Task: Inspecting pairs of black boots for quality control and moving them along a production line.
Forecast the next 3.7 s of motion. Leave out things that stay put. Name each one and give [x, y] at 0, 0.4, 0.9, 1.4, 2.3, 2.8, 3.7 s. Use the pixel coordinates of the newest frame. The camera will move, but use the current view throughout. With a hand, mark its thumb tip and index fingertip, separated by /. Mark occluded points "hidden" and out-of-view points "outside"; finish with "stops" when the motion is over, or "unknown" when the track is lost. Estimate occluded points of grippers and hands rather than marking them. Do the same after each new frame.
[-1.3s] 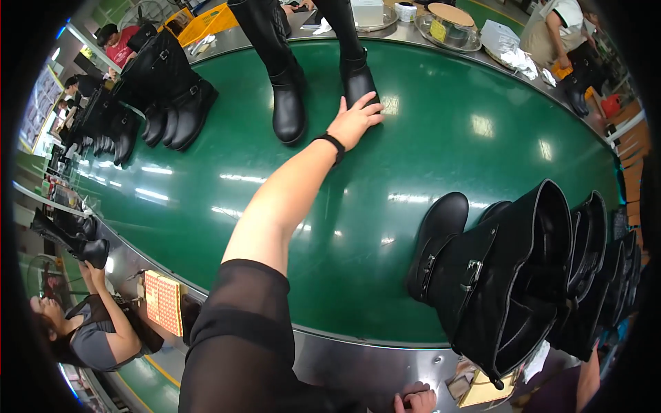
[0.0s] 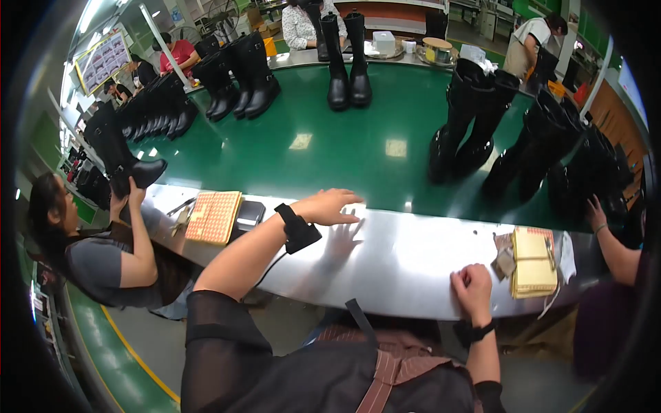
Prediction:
pair of tall black buckled boots: [470, 122] [470, 122] [470, 122] [470, 122] [470, 122] [466, 124] [451, 120]
left hand: [354, 225]/[358, 205] [354, 260]/[354, 230] unknown
right hand: [454, 276]/[465, 282] [454, 274]/[464, 277] [452, 275]/[462, 280] [449, 276]/[457, 280] [447, 271]/[454, 274] [449, 277]/[456, 281] [456, 277]/[466, 282]

